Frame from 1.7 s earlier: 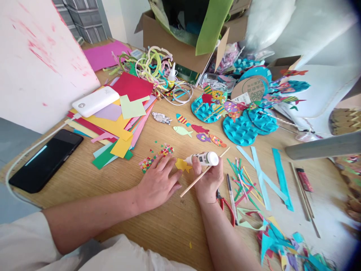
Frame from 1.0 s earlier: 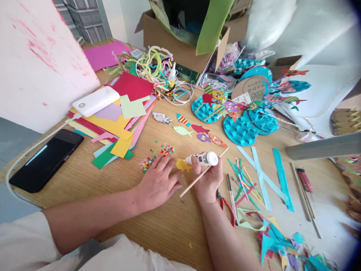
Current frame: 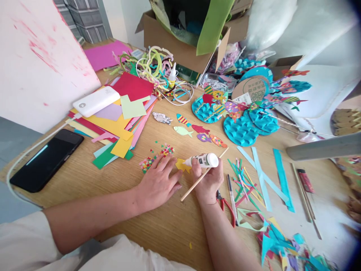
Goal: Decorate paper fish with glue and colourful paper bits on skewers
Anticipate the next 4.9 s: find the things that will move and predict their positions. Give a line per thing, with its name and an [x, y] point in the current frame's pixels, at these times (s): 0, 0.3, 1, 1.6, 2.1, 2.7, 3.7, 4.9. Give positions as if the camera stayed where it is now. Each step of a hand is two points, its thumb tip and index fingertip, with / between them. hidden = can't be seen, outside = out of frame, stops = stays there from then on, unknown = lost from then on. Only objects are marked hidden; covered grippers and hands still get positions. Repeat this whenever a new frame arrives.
white glue bottle: [202, 161] [201, 161] [201, 161] [204, 162] [199, 162] [200, 163] [200, 161] [215, 156]
wooden skewer: [205, 174] [204, 174] [204, 175] [207, 176] [203, 176] [203, 177] [203, 175] [220, 177]
yellow paper fish: [183, 165] [183, 165] [183, 165] [182, 165] [182, 164] [182, 164] [182, 165] [176, 175]
right hand: [194, 159]/[201, 162] [193, 160]/[201, 163] [193, 160]/[200, 162] [196, 160]/[203, 160] [190, 162]/[198, 163] [191, 162]/[199, 161] [192, 160]/[199, 162] [207, 158]/[216, 153]

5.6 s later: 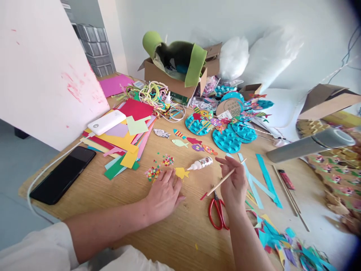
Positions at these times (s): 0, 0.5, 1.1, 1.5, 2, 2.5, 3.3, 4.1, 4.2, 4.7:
white glue bottle: [201, 163] [201, 163] [201, 163] [201, 163] [201, 163] [198, 165] [205, 165] [203, 164] [203, 164] [213, 166]
wooden skewer: [223, 179] [228, 186] [235, 197] [212, 204] [197, 199] [202, 182] [210, 180] [208, 184] [209, 185] [223, 171]
yellow paper fish: [181, 172] [181, 172] [181, 172] [181, 172] [177, 182] [180, 179] [180, 179] [180, 179] [180, 179] [175, 169]
lilac paper fish: hidden hidden hidden [168, 196] [171, 203] [172, 203] [172, 202] [173, 207] hidden hidden
left hand: [185, 196]/[180, 179] [185, 209]/[178, 187] [175, 194]/[175, 190] [173, 218]/[168, 210] [173, 203]/[169, 194] [174, 196]/[172, 183] [175, 197]/[172, 183] [180, 192]/[175, 178] [181, 192]/[176, 177] [182, 197]/[180, 179]

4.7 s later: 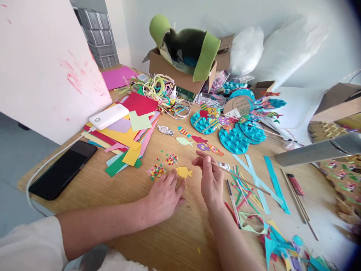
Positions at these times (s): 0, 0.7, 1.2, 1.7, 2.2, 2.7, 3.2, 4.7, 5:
wooden skewer: [232, 174] [218, 159] [211, 159] [214, 160] [218, 163] [208, 156] [213, 159] [214, 160] [210, 159]
yellow paper fish: [183, 172] [182, 155] [180, 153] [180, 154] stops
right hand: [207, 157]/[196, 153] [195, 154]/[193, 159] [187, 158]/[185, 161] [190, 158]/[188, 161] [191, 158]/[188, 161] [189, 159]/[190, 168] [191, 160]/[190, 168] [193, 160]/[190, 167] [190, 161]/[189, 169]

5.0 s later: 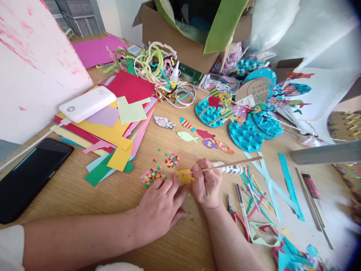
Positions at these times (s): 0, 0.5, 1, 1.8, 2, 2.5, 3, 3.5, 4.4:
wooden skewer: [222, 166] [221, 167] [218, 167] [216, 163] [215, 163] [216, 163] [226, 164] [229, 168] [211, 172]
left hand: [185, 212]/[187, 185] [185, 211]/[187, 185] [186, 212]/[186, 185] [185, 207]/[188, 186] [185, 207]/[189, 186] [186, 207]/[188, 186] [185, 207]/[188, 186] [186, 210]/[188, 185] [187, 213]/[179, 194]
right hand: [195, 166]/[193, 177] [193, 166]/[192, 176] [193, 166]/[191, 176] [192, 165]/[191, 175] [192, 165]/[192, 176] [193, 165]/[194, 176] [199, 166]/[197, 178] [199, 167]/[196, 176] [181, 168]/[177, 171]

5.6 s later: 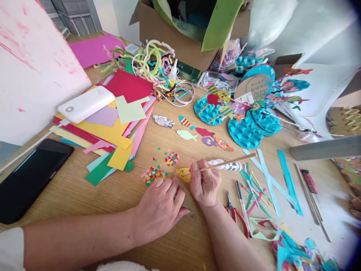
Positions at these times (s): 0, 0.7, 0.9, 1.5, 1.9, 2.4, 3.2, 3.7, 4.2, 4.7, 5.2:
wooden skewer: [220, 164] [217, 167] [216, 166] [214, 165] [213, 164] [213, 160] [228, 165] [220, 163] [229, 164] [218, 161] [228, 164]
left hand: [187, 208]/[179, 190] [187, 209]/[179, 191] [187, 209]/[178, 191] [187, 210]/[178, 192] [187, 208]/[178, 190] [186, 203]/[178, 187] [185, 200]/[180, 184] [185, 200]/[180, 182] [185, 202]/[181, 183] [186, 203]/[181, 187] [184, 202]/[180, 188]
right hand: [193, 166]/[193, 179] [190, 166]/[191, 179] [190, 166]/[191, 180] [188, 166]/[192, 180] [189, 164]/[193, 179] [190, 163]/[194, 179] [197, 162]/[195, 175] [195, 163]/[196, 177] [201, 161]/[196, 171] [190, 159]/[187, 164] [201, 161]/[197, 169]

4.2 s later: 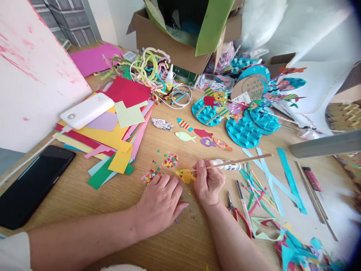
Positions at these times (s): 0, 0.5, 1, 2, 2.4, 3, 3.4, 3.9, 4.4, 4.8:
wooden skewer: [227, 163] [216, 162] [225, 164] [218, 161] [216, 161] [215, 159] [214, 158] [214, 157] [217, 159] [221, 164]
right hand: [199, 162]/[195, 172] [189, 160]/[186, 165] [200, 162]/[196, 170] [199, 160]/[198, 173] [197, 161]/[197, 174] [196, 160]/[196, 174] [196, 159]/[195, 173] [196, 159]/[196, 172] [197, 160]/[196, 173] [195, 162]/[192, 172]

